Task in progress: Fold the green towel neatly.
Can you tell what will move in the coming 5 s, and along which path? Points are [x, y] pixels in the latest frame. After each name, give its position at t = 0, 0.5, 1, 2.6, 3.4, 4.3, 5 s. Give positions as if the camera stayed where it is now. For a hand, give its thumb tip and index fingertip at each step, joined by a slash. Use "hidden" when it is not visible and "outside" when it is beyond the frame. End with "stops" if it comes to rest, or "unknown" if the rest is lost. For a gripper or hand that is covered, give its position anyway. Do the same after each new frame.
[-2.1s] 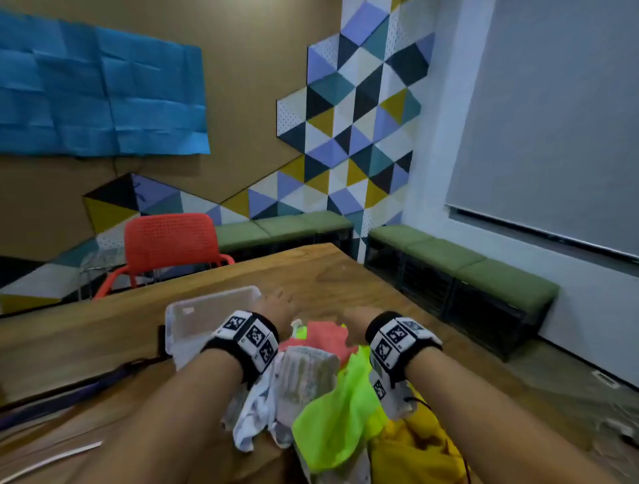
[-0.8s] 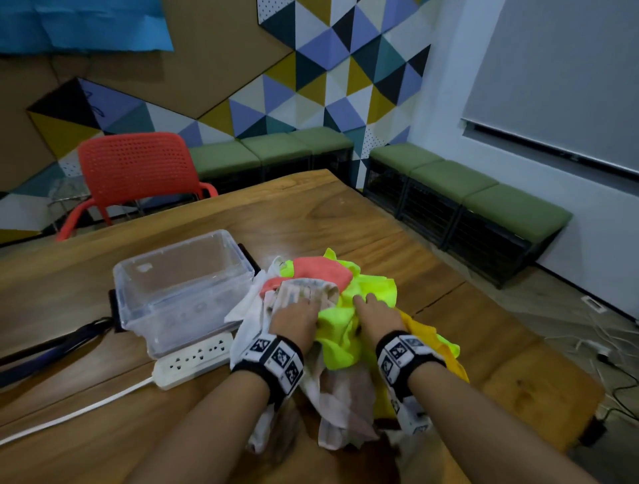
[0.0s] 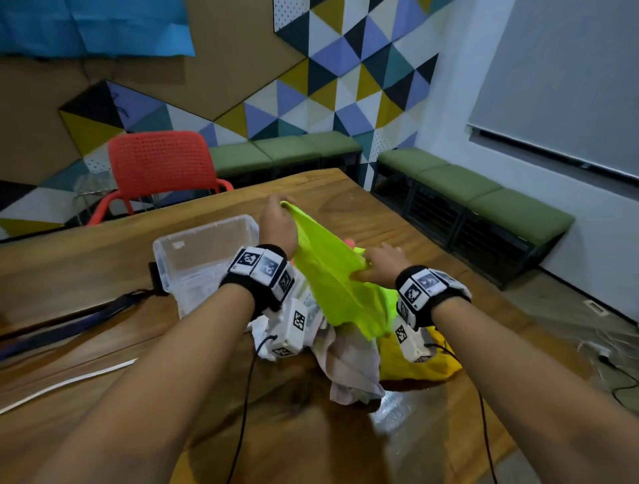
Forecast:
neon green towel: [334, 271] [320, 287] [332, 301] [321, 380] [319, 359] [318, 423] [308, 371]
left hand: [278, 214]/[295, 201] [271, 213]/[261, 206] [314, 232]/[306, 234] [266, 352]/[266, 337] [274, 360]/[279, 344] [252, 364]/[245, 362] [234, 279]/[239, 274]
right hand: [351, 275]/[362, 266] [379, 235]/[373, 228] [346, 245]/[350, 244] [368, 353]/[362, 331] [366, 338]/[356, 324] [352, 366]/[359, 357] [378, 295]/[380, 289]

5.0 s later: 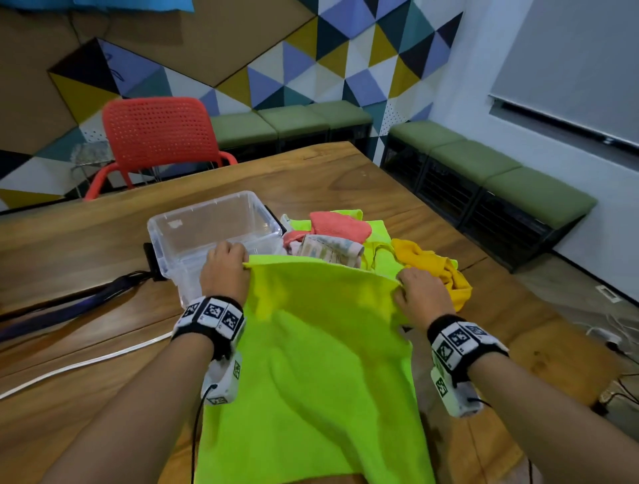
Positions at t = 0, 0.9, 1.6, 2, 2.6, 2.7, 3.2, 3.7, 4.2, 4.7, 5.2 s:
neon green towel: [319, 369] [324, 419] [348, 390] [354, 366] [360, 352] [360, 354] [371, 339] [384, 324] [378, 329] [366, 360] [360, 375]
left hand: [238, 265]/[244, 259] [238, 333]/[219, 340] [254, 323]/[259, 323] [245, 311]/[258, 289] [267, 287]/[278, 276] [268, 296]/[278, 286] [254, 286]/[261, 276] [258, 274]/[260, 268] [257, 283]/[259, 281] [269, 295]/[269, 285] [248, 359]/[252, 355]
right hand: [396, 286]/[398, 279] [405, 357]/[413, 352] [431, 350]/[435, 357] [456, 334]/[442, 322] [470, 361]/[458, 348] [466, 375]/[453, 364] [500, 323]/[487, 310] [533, 306]/[520, 299] [518, 321]/[531, 334] [482, 310]/[475, 309] [481, 388]/[485, 382]

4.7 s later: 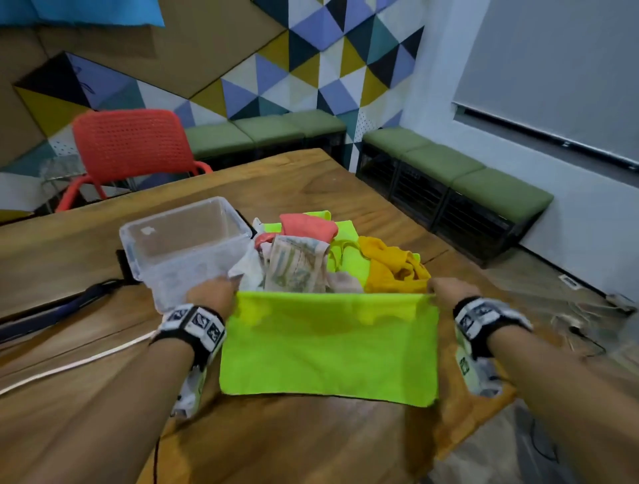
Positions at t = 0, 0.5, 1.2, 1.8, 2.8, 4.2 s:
neon green towel: [332, 346] [327, 360] [331, 367] [331, 369] [324, 368] [333, 367]
left hand: [239, 291]/[240, 283] [221, 353]/[226, 351] [251, 346]/[250, 347] [320, 363]/[310, 337] [286, 354]/[272, 360] [250, 352]/[228, 348]
right hand: [434, 294]/[429, 294] [436, 364]/[437, 357] [413, 355]/[419, 363] [364, 374]/[375, 345] [369, 362]/[387, 334] [295, 372]/[304, 335]

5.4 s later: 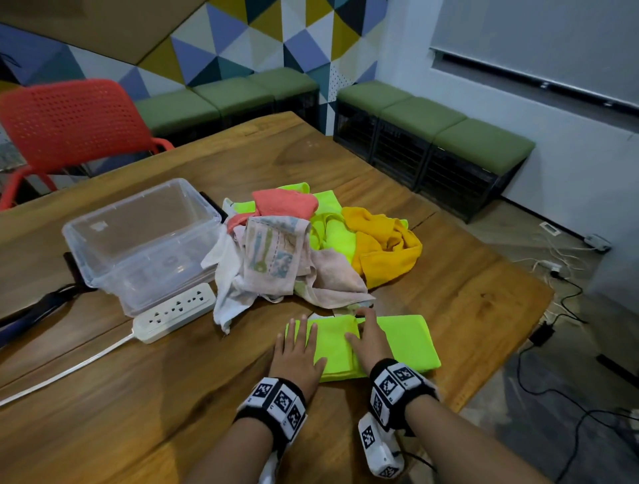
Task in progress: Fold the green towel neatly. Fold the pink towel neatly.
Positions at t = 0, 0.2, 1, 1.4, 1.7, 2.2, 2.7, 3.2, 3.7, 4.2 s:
neon green towel: [354, 345] [346, 347] [363, 342] [384, 341] [389, 345] [363, 307] [340, 309] [226, 340] [180, 358] [153, 361]
pale pink patterned towel: [288, 263] [288, 263] [288, 263] [288, 263] [288, 263] [288, 263] [288, 263] [288, 263] [288, 263] [269, 260]
left hand: [323, 356]/[311, 321] [307, 354]/[298, 318] [341, 311]/[345, 307] [373, 331]/[344, 328] [382, 340]/[364, 314] [361, 288]/[312, 271] [318, 296]/[315, 272] [207, 330]/[192, 308] [162, 372]/[169, 346] [223, 317]/[206, 291]
right hand: [347, 333]/[355, 314] [334, 334]/[343, 320] [356, 297]/[335, 315] [393, 329]/[402, 324] [397, 332]/[389, 288] [367, 295]/[362, 293] [354, 305]/[335, 282] [247, 329]/[230, 307] [187, 350]/[185, 342] [293, 249]/[291, 249]

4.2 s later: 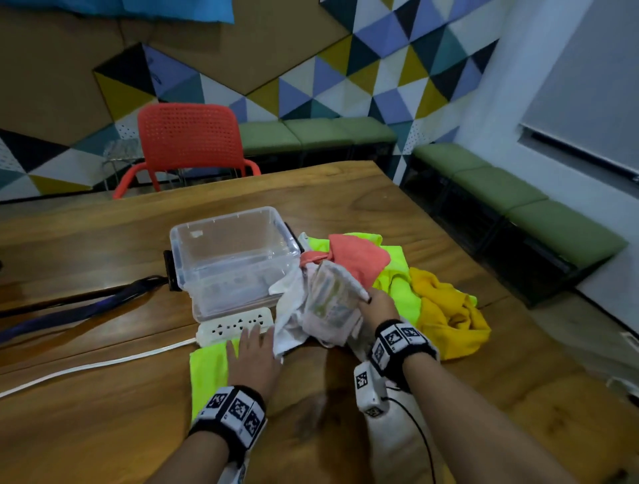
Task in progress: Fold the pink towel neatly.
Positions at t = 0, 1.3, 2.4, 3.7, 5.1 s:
neon green towel: [213, 374] [254, 413] stops
pale pink patterned towel: [334, 304] [410, 337] [395, 346] [403, 378] [422, 314]
left hand: [279, 348]/[270, 318] [364, 263]/[370, 274] [248, 229]/[252, 237] [410, 325]/[401, 314] [341, 212]/[341, 212]
right hand: [359, 300]/[357, 299] [443, 307]/[451, 317] [528, 325]/[535, 333] [417, 303]/[437, 327] [506, 281]/[498, 266]

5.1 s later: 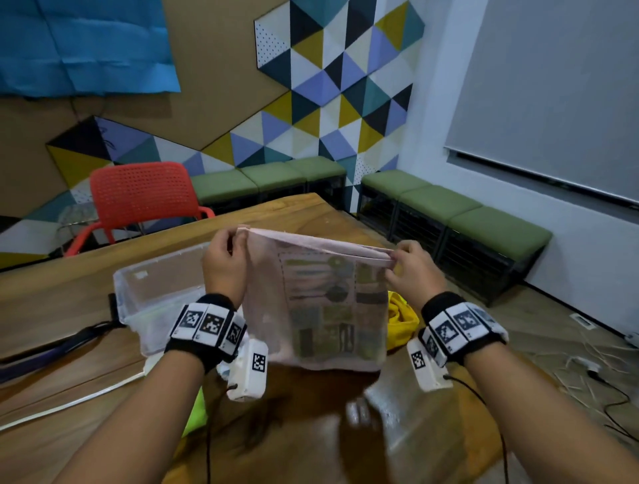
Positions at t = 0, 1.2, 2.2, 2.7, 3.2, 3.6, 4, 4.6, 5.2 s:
pale pink patterned towel: [318, 302] [323, 345] [308, 336] [312, 307] [320, 329] [328, 346] [319, 426] [322, 407] [320, 404]
left hand: [240, 230]/[244, 231] [318, 285]/[315, 284] [243, 246]/[246, 248] [193, 246]/[206, 245] [226, 259]/[228, 255] [234, 315]/[237, 321] [235, 390]/[235, 395] [232, 370]/[233, 374] [230, 385]/[230, 391]
right hand: [387, 267]/[384, 257] [316, 290]/[319, 295] [388, 346]/[391, 348] [429, 263]/[423, 258] [435, 260]/[430, 258] [454, 360]/[456, 362] [411, 389]/[416, 397] [398, 360]/[401, 367] [398, 373]/[397, 376]

